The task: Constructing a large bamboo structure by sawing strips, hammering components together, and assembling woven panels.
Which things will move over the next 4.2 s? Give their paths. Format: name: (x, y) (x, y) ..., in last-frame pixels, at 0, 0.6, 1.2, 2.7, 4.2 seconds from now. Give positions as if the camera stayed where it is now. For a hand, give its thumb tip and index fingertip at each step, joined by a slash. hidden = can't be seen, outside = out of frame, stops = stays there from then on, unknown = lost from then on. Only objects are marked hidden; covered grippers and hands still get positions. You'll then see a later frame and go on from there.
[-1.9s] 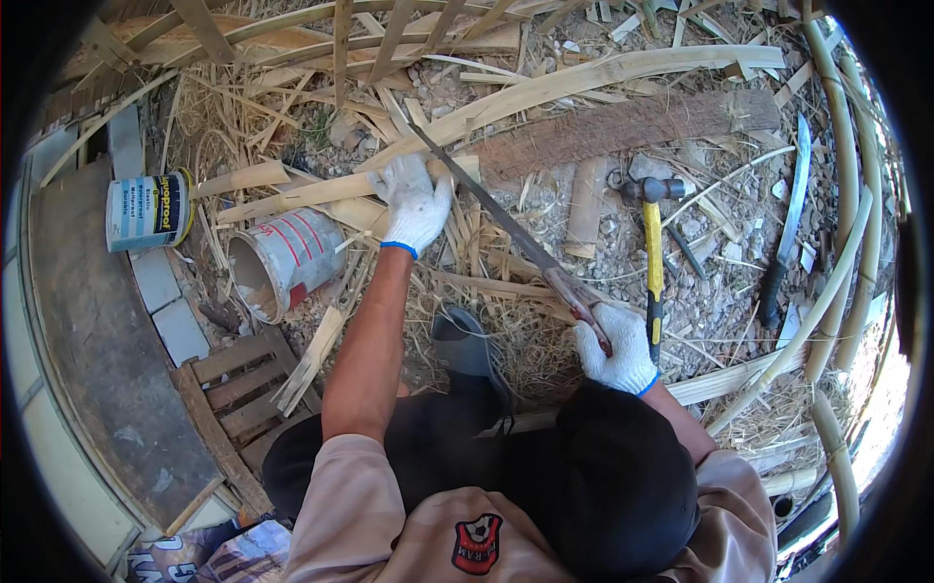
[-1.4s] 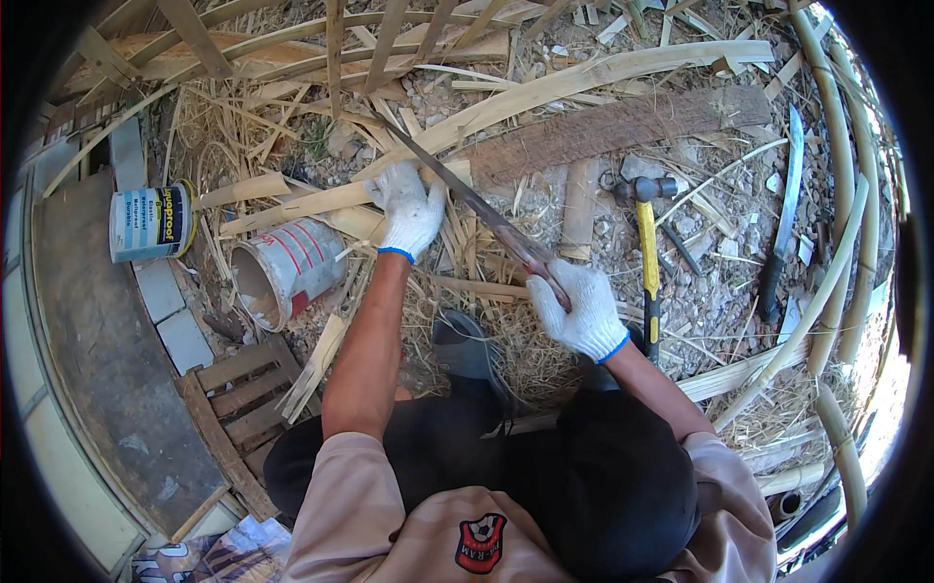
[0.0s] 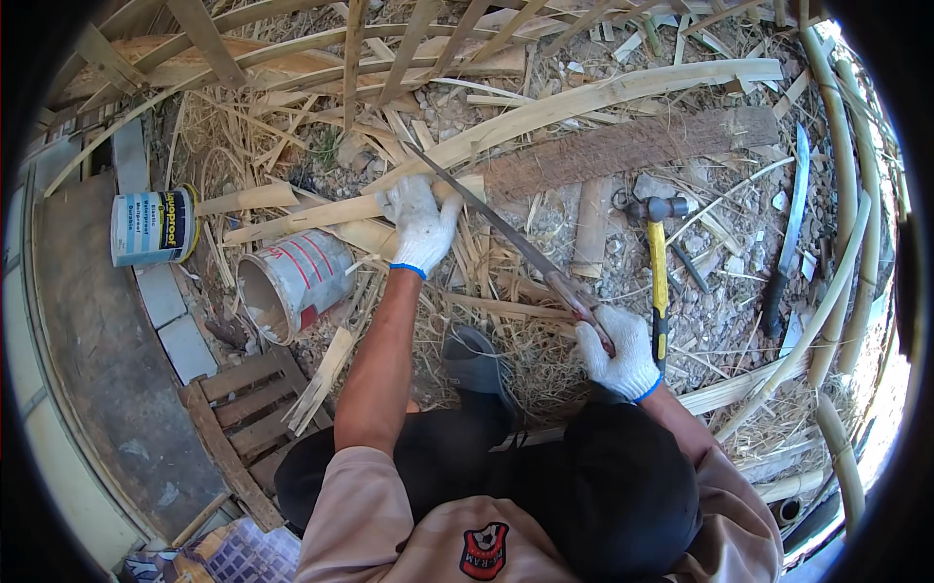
right hand: (576, 330)/(593, 337) (552, 300)/(564, 308) (586, 324)/(597, 330) (583, 324)/(586, 323) (562, 317)/(582, 321)

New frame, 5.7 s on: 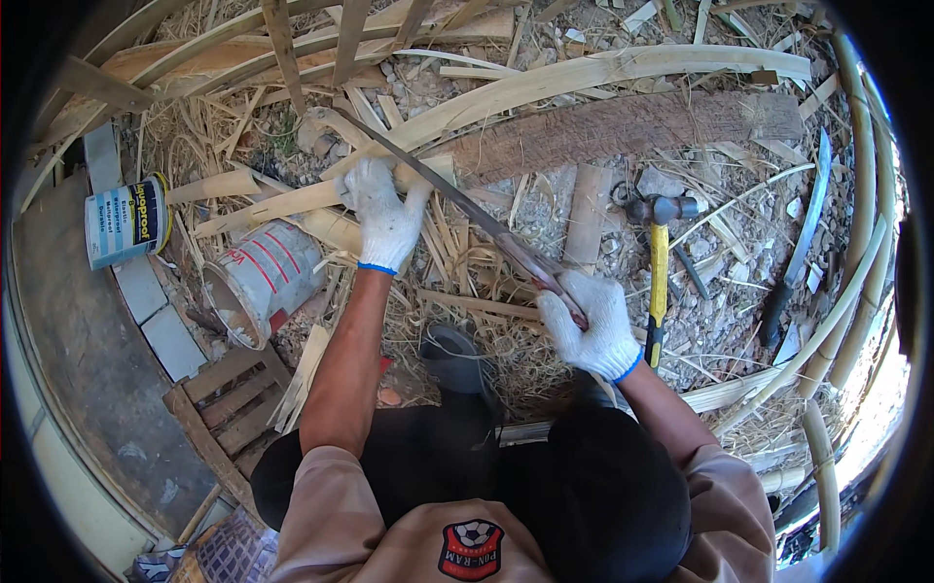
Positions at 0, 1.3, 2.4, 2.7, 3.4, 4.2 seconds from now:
hand saw: (479, 217) (492, 234) (479, 219) (450, 202) (466, 181) (654, 149)
split bamboo strip with nails: (321, 195) (316, 196) (313, 192) (309, 196) (304, 196) (318, 280)
left hand: (426, 182)/(396, 170) (401, 179)/(382, 162) (407, 178)/(381, 165) (404, 178)/(377, 168) (415, 170)/(387, 154) (473, 306)/(444, 259)
right hand: (543, 301)/(551, 301) (549, 312)/(573, 319) (532, 297)/(552, 301) (509, 274)/(535, 282) (524, 239)/(534, 241) (569, 278)/(567, 221)

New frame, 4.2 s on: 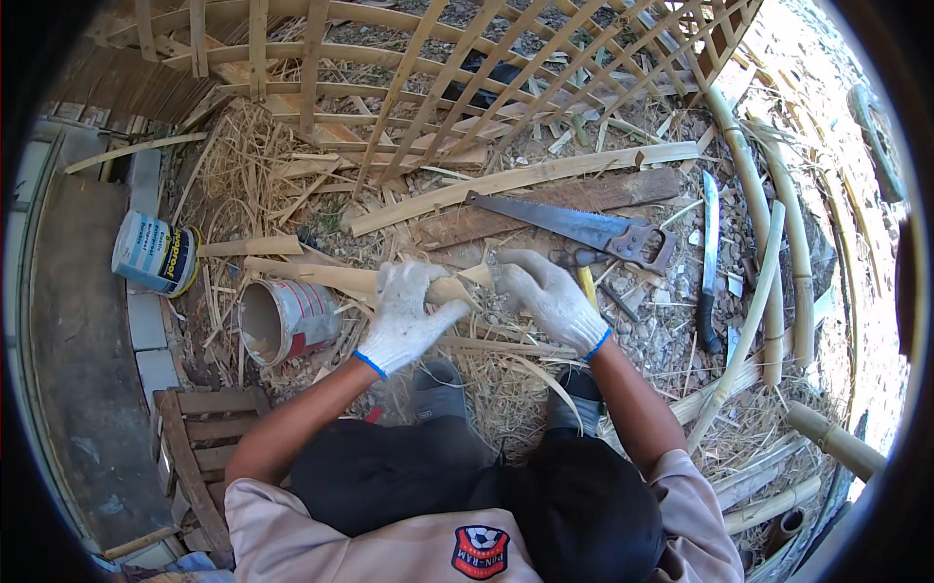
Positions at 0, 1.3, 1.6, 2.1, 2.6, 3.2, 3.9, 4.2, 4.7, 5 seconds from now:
split bamboo strip with nails: (358, 280) (363, 278) (353, 283) (340, 276) (374, 212) hidden hidden hidden hidden hidden
left hand: (458, 312)/(441, 278) (526, 358)/(520, 334) (505, 372)/(501, 348) (351, 327)/(341, 307) (347, 268)/(326, 214) unknown
right hand: (515, 267)/(515, 249) (471, 157)/(489, 160) (503, 223)/(495, 192) (443, 314)/(449, 297) (585, 230)/(565, 198) (509, 148)/(488, 108) (647, 107)/(634, 72) unknown

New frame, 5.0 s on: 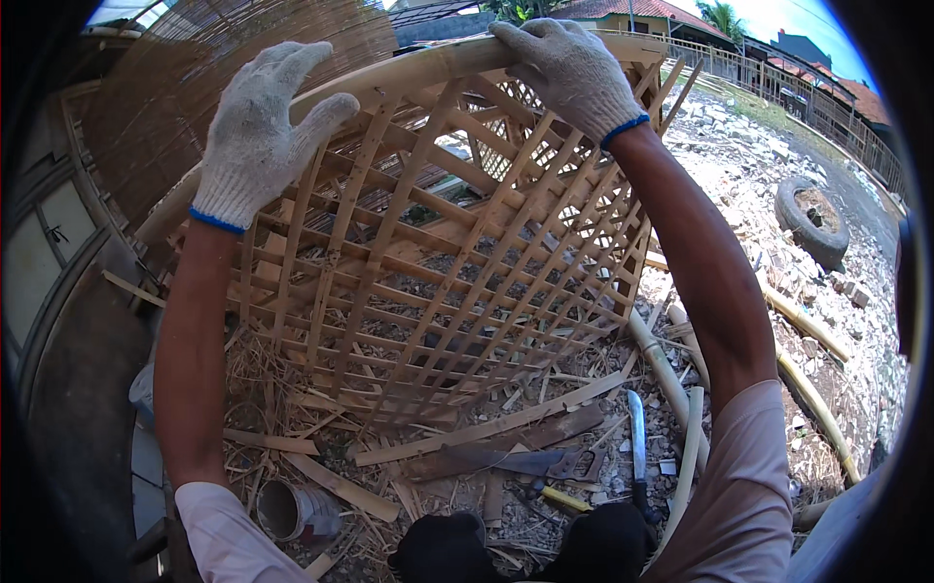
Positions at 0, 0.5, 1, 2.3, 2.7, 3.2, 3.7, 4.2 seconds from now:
split bamboo strip with nails: (394, 76) (424, 104) (412, 93) (277, 100) (284, 99) (290, 89) (301, 96) (295, 83)
left hand: (329, 86)/(322, 43) (374, 154)/(387, 85) (370, 136)/(374, 72) (279, 121)/(258, 107) (282, 129)/(262, 114) (280, 133)/(256, 116) (278, 147)/(258, 122) (274, 141)/(248, 118)
right hand: (514, 63)/(500, 26) (515, 81)/(500, 43) (518, 75)/(502, 33) (481, 81)/(459, 50) (457, 91)/(439, 49) (413, 97)/(402, 81) (457, 51)/(439, 30) (462, 69)/(475, 53)

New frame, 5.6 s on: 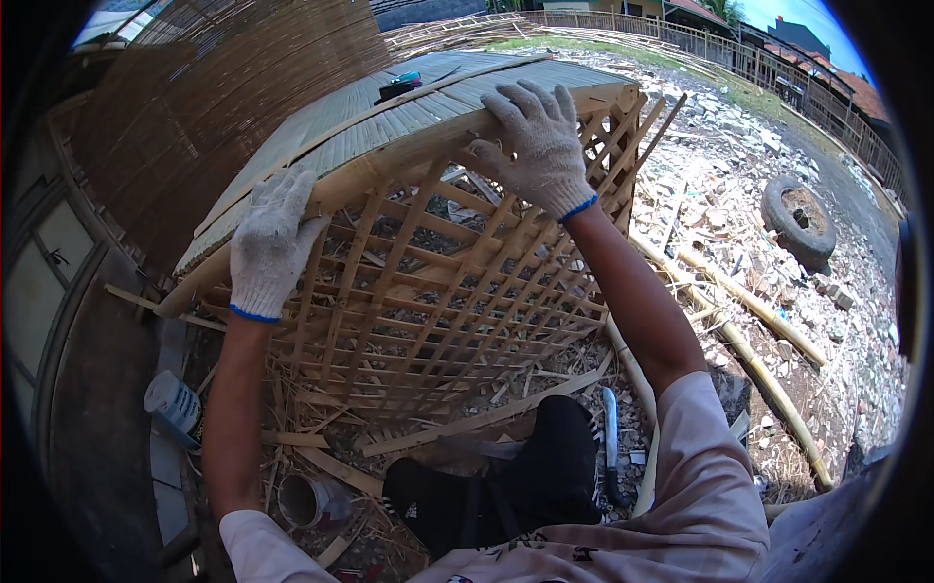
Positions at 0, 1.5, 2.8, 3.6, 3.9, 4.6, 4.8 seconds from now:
split bamboo strip with nails: (391, 157) (442, 142) (412, 162) (396, 166) (399, 165) (408, 162) (410, 155)
left hand: (315, 220)/(308, 172) (337, 204)/(332, 157) (360, 203)/(351, 153) (370, 200)/(356, 148) (378, 198)/(360, 149) (402, 193)/(358, 156) (400, 188)/(356, 153)
right hand: (481, 141)/(494, 95) (519, 140)/(538, 91) (535, 133)/(547, 90) (543, 128)/(554, 87) (545, 127)/(557, 87) (562, 122)/(562, 82) (563, 121)/(558, 82)

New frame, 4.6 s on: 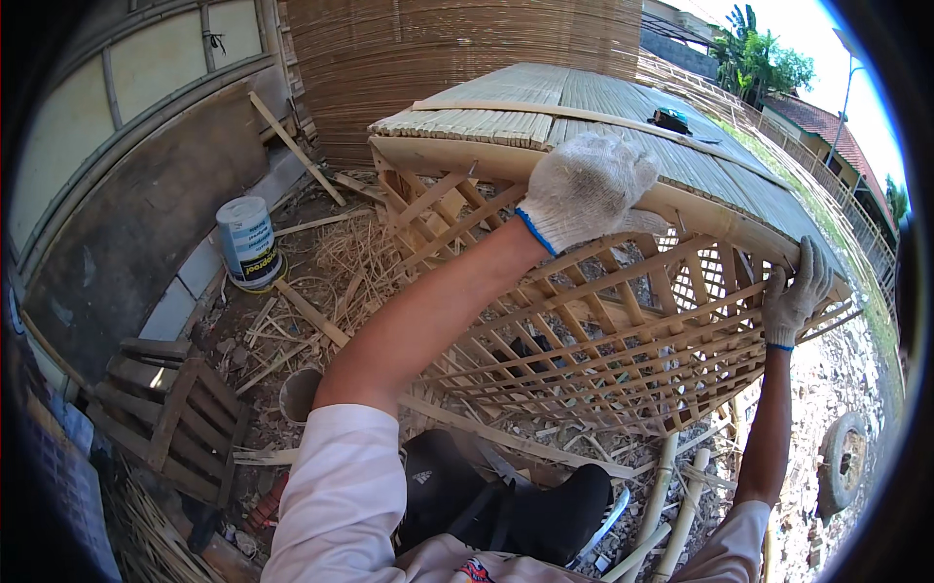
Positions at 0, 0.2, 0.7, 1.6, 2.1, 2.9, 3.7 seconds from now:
split bamboo strip with nails: (664, 201) (668, 195) (663, 191) (658, 195) (659, 194) (669, 199) (689, 205)
left hand: (660, 231)/(645, 166) (659, 224)/(644, 162) (656, 217)/(649, 165) (636, 210)/(638, 148) (641, 213)/(637, 153) (618, 199)/(629, 149) (620, 155)/(615, 138)
right hand: (781, 262)/(805, 234) (780, 260)/(801, 229) (784, 259)/(802, 231) (768, 258)/(790, 228) (771, 263)/(797, 235) (700, 204)/(719, 171) (700, 260)/(724, 232)

